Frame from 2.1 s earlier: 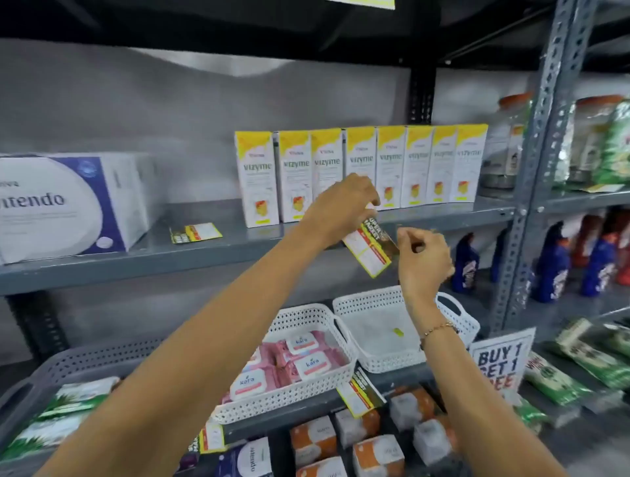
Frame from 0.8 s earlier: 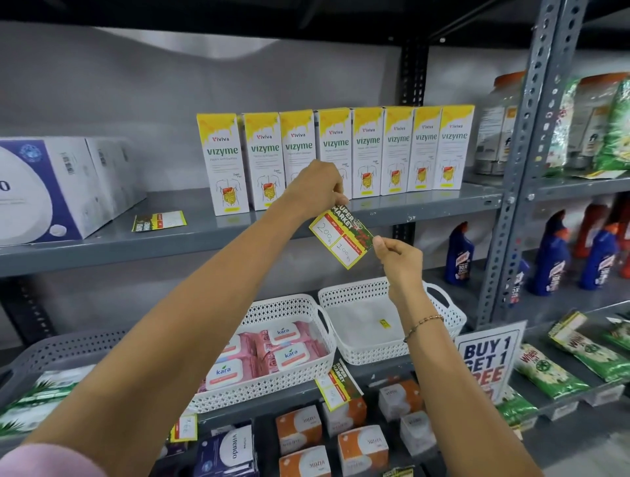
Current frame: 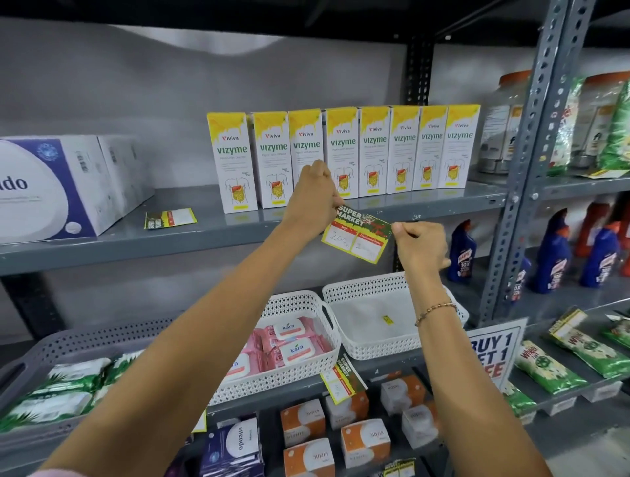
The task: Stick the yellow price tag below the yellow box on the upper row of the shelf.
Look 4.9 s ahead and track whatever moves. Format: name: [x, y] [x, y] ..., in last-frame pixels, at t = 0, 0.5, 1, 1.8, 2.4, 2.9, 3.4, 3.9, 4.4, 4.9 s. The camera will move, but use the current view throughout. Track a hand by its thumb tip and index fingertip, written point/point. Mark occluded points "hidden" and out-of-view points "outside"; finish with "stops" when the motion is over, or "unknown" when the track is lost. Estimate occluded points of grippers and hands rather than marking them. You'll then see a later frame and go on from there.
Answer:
left hand: [331, 198]/[333, 196] [325, 206]/[320, 205] [325, 211]/[318, 213] [327, 213]/[321, 218] [327, 217]/[322, 223] [328, 217]/[321, 222] [327, 219]/[320, 221] [329, 217]/[321, 220] [329, 217]/[321, 219] [327, 214]/[315, 211]
right hand: [394, 221]/[390, 227] [381, 207]/[382, 207] [376, 209]/[379, 211] [378, 211]/[381, 215] [376, 211]/[378, 213] [378, 212]/[381, 215] [378, 215]/[380, 216] [377, 213]/[381, 216] [377, 214]/[382, 215] [374, 211]/[389, 202]

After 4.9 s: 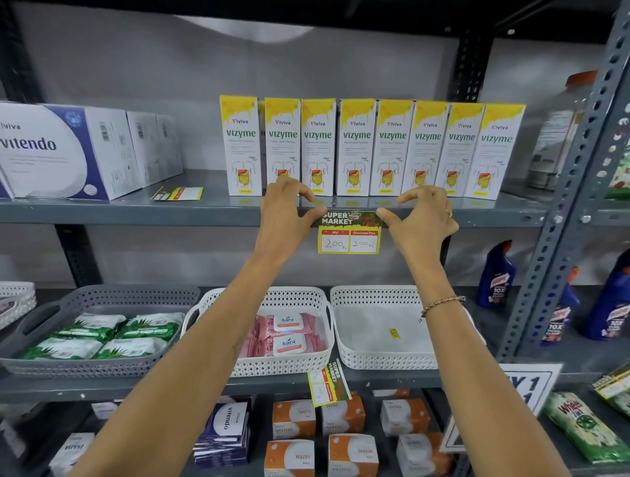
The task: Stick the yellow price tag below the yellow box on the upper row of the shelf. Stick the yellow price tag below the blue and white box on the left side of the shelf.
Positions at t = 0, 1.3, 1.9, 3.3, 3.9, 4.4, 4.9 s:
yellow price tag marked 200: [349, 231] [349, 230] [352, 231] [383, 238] stops
yellow price tag marked 350: [178, 194] [178, 194] [178, 194] [170, 191] [172, 190] [176, 177] [162, 179]
left hand: [324, 207]/[311, 202] [318, 210]/[330, 203] [315, 211]/[328, 202] [148, 184]/[138, 179] [160, 186]/[139, 181] [144, 163]/[148, 159] [132, 155]/[137, 153]
right hand: [378, 210]/[396, 203] [380, 208]/[379, 200] [387, 208]/[380, 199] [202, 193]/[197, 194] [204, 187]/[192, 188] [183, 145]/[185, 144] [181, 144]/[197, 158]

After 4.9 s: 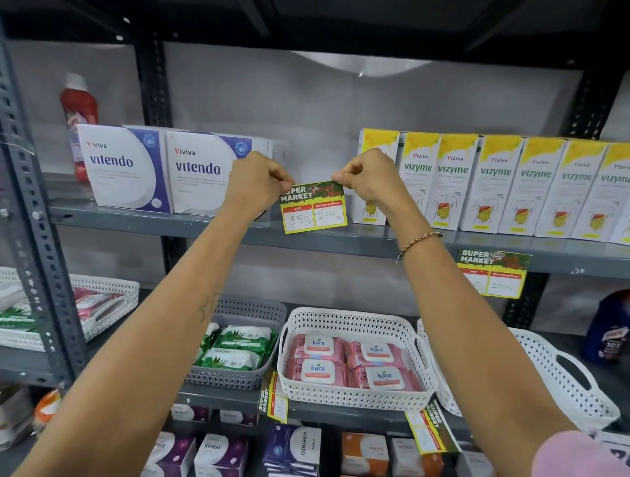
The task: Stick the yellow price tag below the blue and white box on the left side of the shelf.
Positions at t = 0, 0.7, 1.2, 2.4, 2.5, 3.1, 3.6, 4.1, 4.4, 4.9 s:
yellow price tag marked 350: [313, 207] [275, 221] [176, 240] [165, 241] [168, 242] [167, 241] [167, 241] [165, 242] [167, 242] [170, 241]
left hand: [287, 182]/[289, 181] [243, 190]/[246, 194] [149, 210]/[133, 213] [140, 213]/[135, 212] [141, 214]/[136, 212] [142, 213]/[136, 214] [142, 215]/[137, 214] [160, 212]/[156, 205] [167, 219]/[160, 212] [147, 221]/[151, 210]
right hand: [331, 174]/[342, 187] [302, 192]/[303, 199] [209, 215]/[210, 225] [196, 219]/[202, 227] [196, 219]/[202, 226] [196, 218]/[202, 224] [198, 217]/[206, 224] [165, 209]/[184, 209] [159, 216]/[187, 211] [187, 220]/[192, 217]

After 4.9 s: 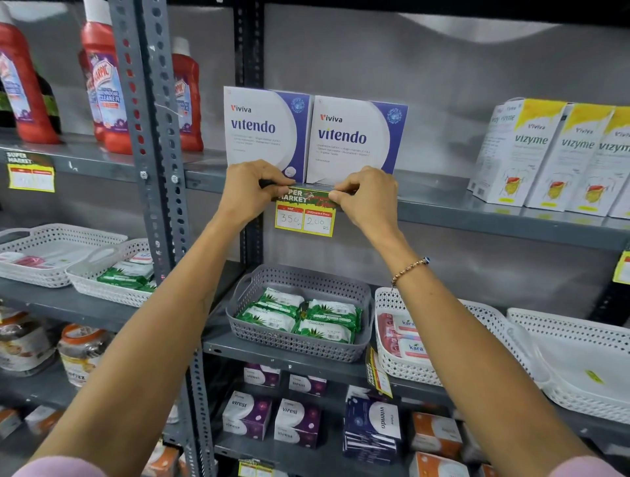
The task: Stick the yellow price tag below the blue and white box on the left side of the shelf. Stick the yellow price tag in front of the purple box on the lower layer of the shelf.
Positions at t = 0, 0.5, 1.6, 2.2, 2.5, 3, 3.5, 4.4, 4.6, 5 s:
yellow supermarket price tag: [377, 374] [377, 374] [379, 371] [346, 367] [327, 360] [303, 372] [291, 381] stops
left hand: [284, 189]/[287, 179] [299, 179]/[292, 181] [374, 376]/[369, 386] [330, 366]/[325, 358] [298, 344]/[303, 342] [282, 348]/[281, 346] [270, 363]/[264, 358] [269, 362]/[269, 360] stops
right hand: [329, 190]/[333, 188] [355, 203]/[352, 199] [391, 347]/[389, 345] [355, 339]/[357, 336] [350, 338]/[347, 341] [330, 364]/[326, 364] [315, 368]/[316, 371] stops

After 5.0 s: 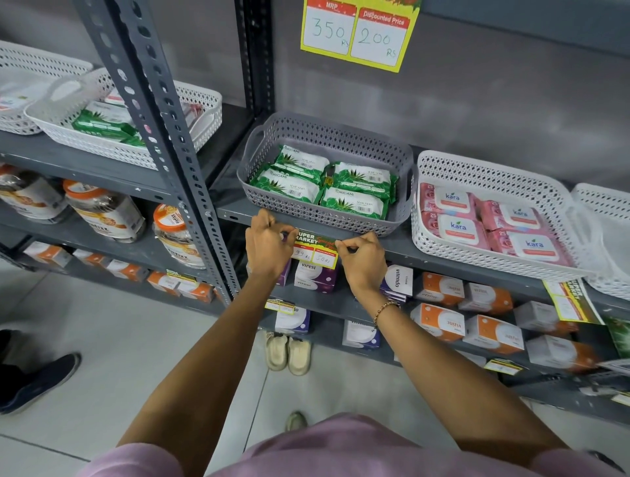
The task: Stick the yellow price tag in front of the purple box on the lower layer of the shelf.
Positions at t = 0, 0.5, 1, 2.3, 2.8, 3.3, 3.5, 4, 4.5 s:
left hand: [295, 233]/[289, 233] [292, 230]/[287, 231] [286, 241]/[287, 237] [285, 241]/[288, 230] [288, 244]/[287, 233] [304, 236]/[292, 226] [314, 239]/[295, 228] [301, 236]/[293, 228] [318, 243]/[293, 232]
right hand: [338, 240]/[341, 246] [339, 240]/[343, 246] [339, 244]/[342, 250] [341, 241]/[343, 248] [339, 242]/[342, 249] [329, 247]/[342, 246] [319, 239]/[341, 240] [328, 236]/[353, 246] [325, 242]/[357, 248]

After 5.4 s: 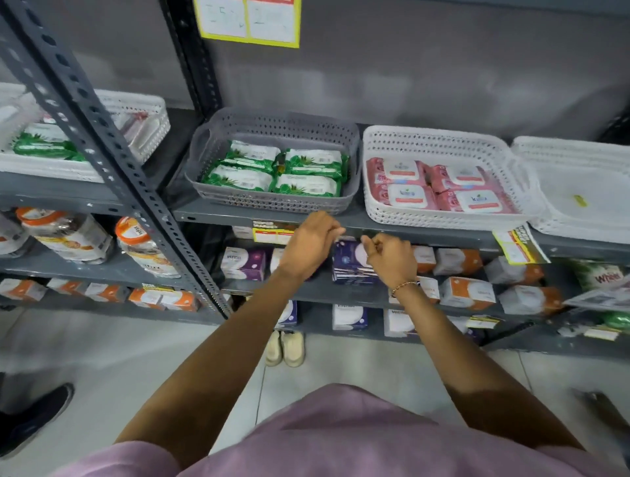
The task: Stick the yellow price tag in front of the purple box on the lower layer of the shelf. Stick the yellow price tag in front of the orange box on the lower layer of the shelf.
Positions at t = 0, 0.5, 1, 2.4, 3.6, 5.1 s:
yellow supermarket price tag: [520, 245] [541, 249] [528, 247] [489, 267] [438, 257] [436, 251]
left hand: [339, 229]/[332, 232] [520, 236]/[516, 234] [508, 250]/[499, 260] [482, 247]/[474, 250] [422, 244]/[416, 242] [417, 240]/[411, 241]
right hand: [363, 236]/[372, 254] [562, 275]/[554, 274] [572, 253]/[564, 272] [527, 258]/[521, 257] [477, 247]/[467, 249] [467, 249]/[469, 250]

